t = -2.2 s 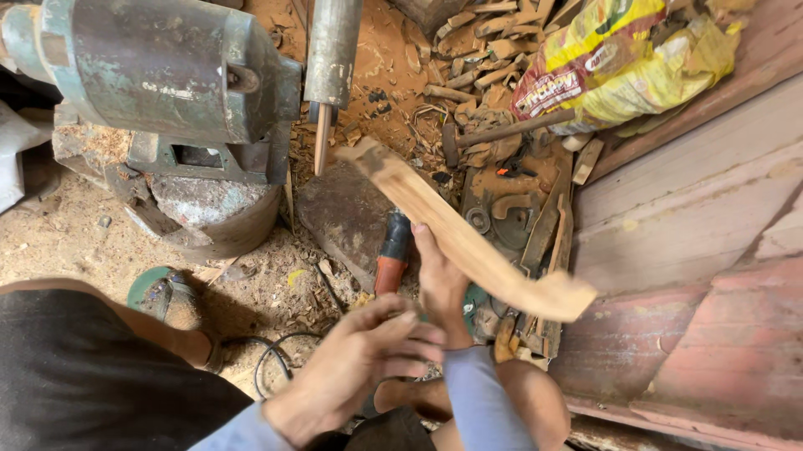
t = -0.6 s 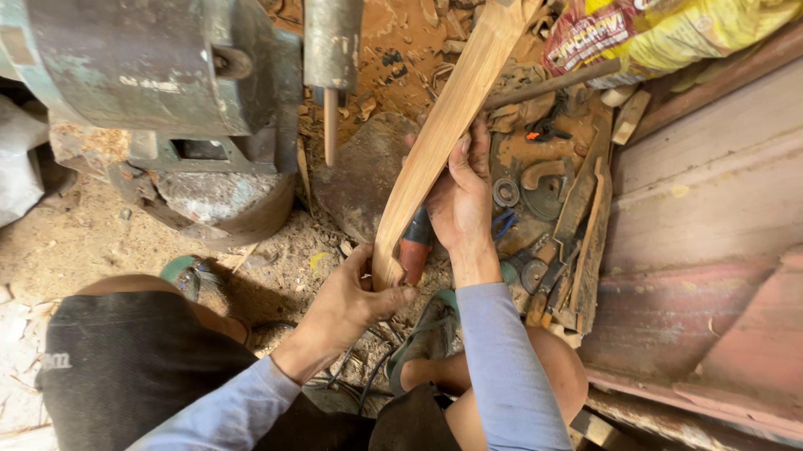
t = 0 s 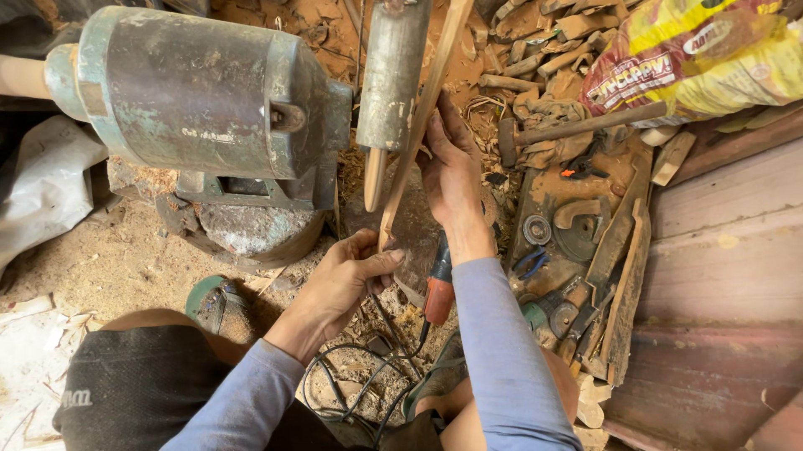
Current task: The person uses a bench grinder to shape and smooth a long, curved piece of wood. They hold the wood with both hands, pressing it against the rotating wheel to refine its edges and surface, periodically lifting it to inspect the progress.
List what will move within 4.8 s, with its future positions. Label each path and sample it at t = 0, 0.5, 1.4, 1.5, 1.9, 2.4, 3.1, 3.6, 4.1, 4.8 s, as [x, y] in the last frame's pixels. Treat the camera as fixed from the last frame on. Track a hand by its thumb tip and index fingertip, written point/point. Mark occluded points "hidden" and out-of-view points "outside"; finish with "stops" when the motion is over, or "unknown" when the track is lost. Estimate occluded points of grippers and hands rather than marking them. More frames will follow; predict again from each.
long curved wooden piece: [427, 106] [381, 212] [381, 220] stops
left hand: [399, 254]/[399, 244] [391, 237]/[394, 232] [395, 239]/[389, 229] [395, 240]/[393, 235] [388, 238]/[392, 229] [391, 231]/[393, 227] [395, 232]/[388, 231] [393, 236]/[394, 237] [385, 252]/[383, 249] [381, 299]/[386, 290]
right hand: [437, 122]/[441, 91] [424, 113]/[421, 87] [419, 126]/[409, 105] [424, 125]/[417, 104] [427, 121]/[424, 99] [413, 125]/[411, 109] [408, 132]/[400, 122] [400, 138]/[391, 127] [396, 160]/[389, 142] [389, 181]/[387, 165]

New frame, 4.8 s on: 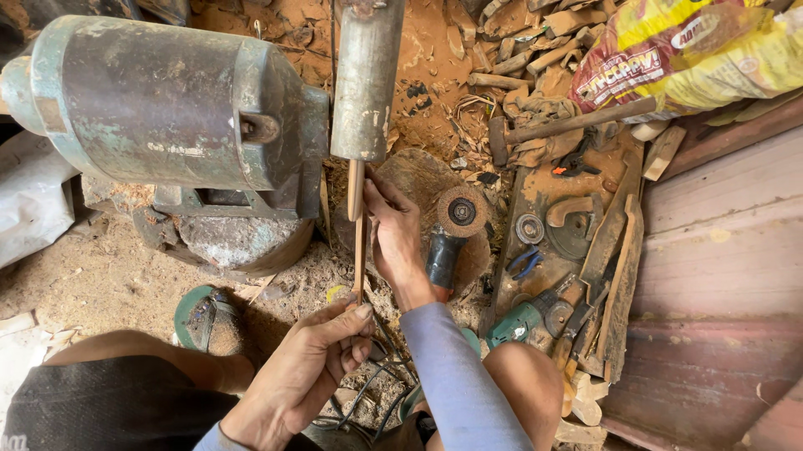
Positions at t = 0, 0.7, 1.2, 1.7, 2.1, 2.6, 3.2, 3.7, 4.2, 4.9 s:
long curved wooden piece: [360, 232] [354, 247] [351, 261] [356, 260] [398, 271] [410, 267] [427, 264] [419, 251] [405, 214] [422, 175]
left hand: [361, 312]/[367, 300] [352, 360]/[364, 358] [347, 387]/[360, 381] [357, 411]/[360, 410] [382, 440]/[351, 408] [391, 441]/[354, 387] [465, 433]/[453, 386] [468, 407]/[459, 375] [437, 393]/[390, 318] [418, 350]/[368, 295]
right hand: [368, 188]/[367, 170] [360, 230]/[355, 219] [355, 252]/[353, 233] [361, 269]/[367, 238] [440, 241]/[418, 212] [452, 230]/[435, 201] [449, 201]/[424, 199] [440, 200]/[413, 186] [441, 184]/[414, 162] [453, 168]/[436, 137]

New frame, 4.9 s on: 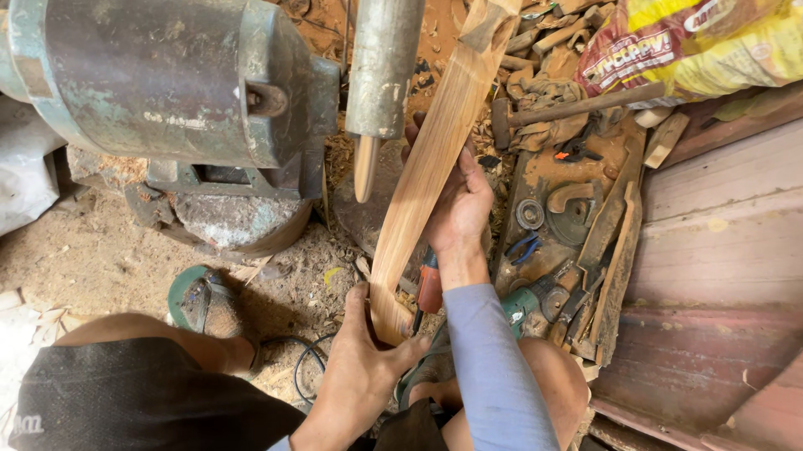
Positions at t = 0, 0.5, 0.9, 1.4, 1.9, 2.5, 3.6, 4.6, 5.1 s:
long curved wooden piece: [433, 157] [415, 128] [383, 181] [373, 213] [372, 214] [373, 205] [364, 234] [362, 263] [403, 262]
left hand: [426, 339]/[373, 281] [403, 278]/[396, 258] [391, 244]/[387, 238] [383, 225]/[379, 228] [379, 228]/[379, 230] [370, 268]/[378, 256] [359, 377]/[371, 366] [355, 429]/[363, 408] [348, 444]/[311, 395]
right hand: [465, 150]/[447, 116] [442, 107]/[438, 74] [412, 91]/[404, 62] [394, 99]/[382, 86] [388, 103]/[375, 104] [380, 133]/[366, 128] [366, 214]/[358, 201] [366, 259]/[360, 238] [434, 277]/[427, 222]

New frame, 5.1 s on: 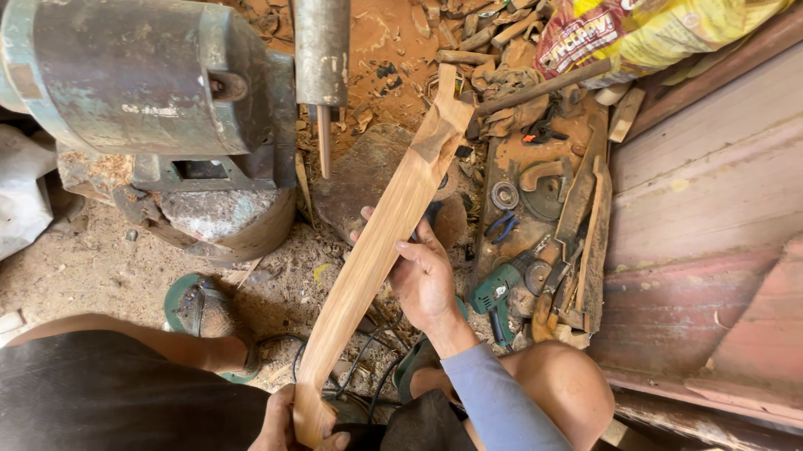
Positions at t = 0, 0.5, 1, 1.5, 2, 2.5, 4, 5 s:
long curved wooden piece: [379, 244] [392, 226] [408, 213] [414, 207] [412, 223] [390, 234] [336, 248] [333, 256]
left hand: [343, 427]/[306, 383] [311, 385]/[286, 361] [304, 355]/[300, 335] [375, 316]/[342, 259] [389, 323]/[355, 272] [392, 319]/[357, 282] [343, 283]/[342, 274] [340, 293]/[336, 276]
right hand: [400, 247]/[392, 200] [412, 241]/[406, 193] [440, 215]/[435, 189] [425, 216]/[423, 191] [437, 218]/[451, 161] [423, 209]/[423, 159] [351, 197]/[346, 173] [348, 206]/[343, 181]

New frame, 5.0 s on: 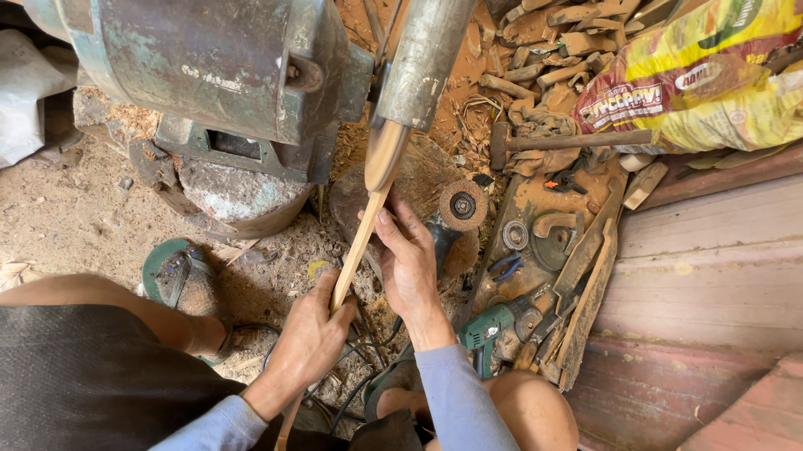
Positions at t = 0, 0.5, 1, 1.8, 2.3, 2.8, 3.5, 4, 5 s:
long curved wooden piece: [351, 263] [355, 266] [357, 270] [372, 278] [364, 274] [358, 278] [366, 279] [394, 318] [512, 133]
left hand: [349, 304]/[346, 282] [346, 320]/[346, 298] [352, 322]/[346, 295] [374, 336]/[340, 292] [372, 320]/[348, 291] [367, 320]/[350, 297] [375, 329]/[339, 291] [387, 294]/[407, 306] [399, 285]/[373, 253]
right hand: [383, 216]/[379, 186] [379, 228]/[377, 194] [386, 230]/[384, 197] [410, 240]/[391, 210] [403, 224]/[388, 194] [396, 223]/[382, 196] [409, 244]/[389, 212] [391, 266]/[442, 217] [487, 182]/[457, 162]

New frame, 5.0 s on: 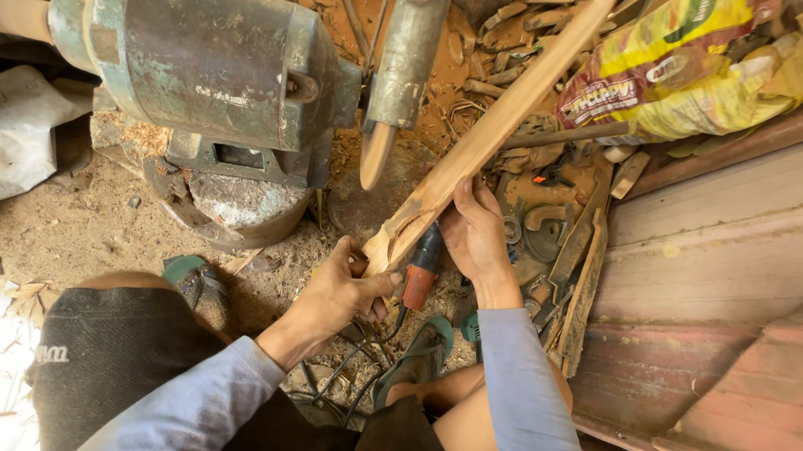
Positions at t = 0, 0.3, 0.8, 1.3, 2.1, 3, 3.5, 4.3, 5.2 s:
long curved wooden piece: [492, 132] [452, 127] [394, 191] [388, 200] [381, 204] [392, 198] [384, 203] [379, 203] [389, 200]
left hand: [400, 275]/[375, 249] [403, 260]/[385, 240] [393, 246]/[386, 242] [391, 247]/[383, 244] [384, 256]/[379, 255] [393, 241]/[384, 235] [385, 247]/[381, 243] [376, 258]/[370, 257] [387, 257]/[371, 240]
right hand: [473, 176]/[446, 161] [445, 166]/[422, 168] [418, 163]/[406, 143] [411, 165]/[402, 148] [402, 178]/[395, 159] [423, 163]/[412, 147] [410, 171]/[405, 153] [401, 181]/[395, 164] [418, 173]/[409, 153]

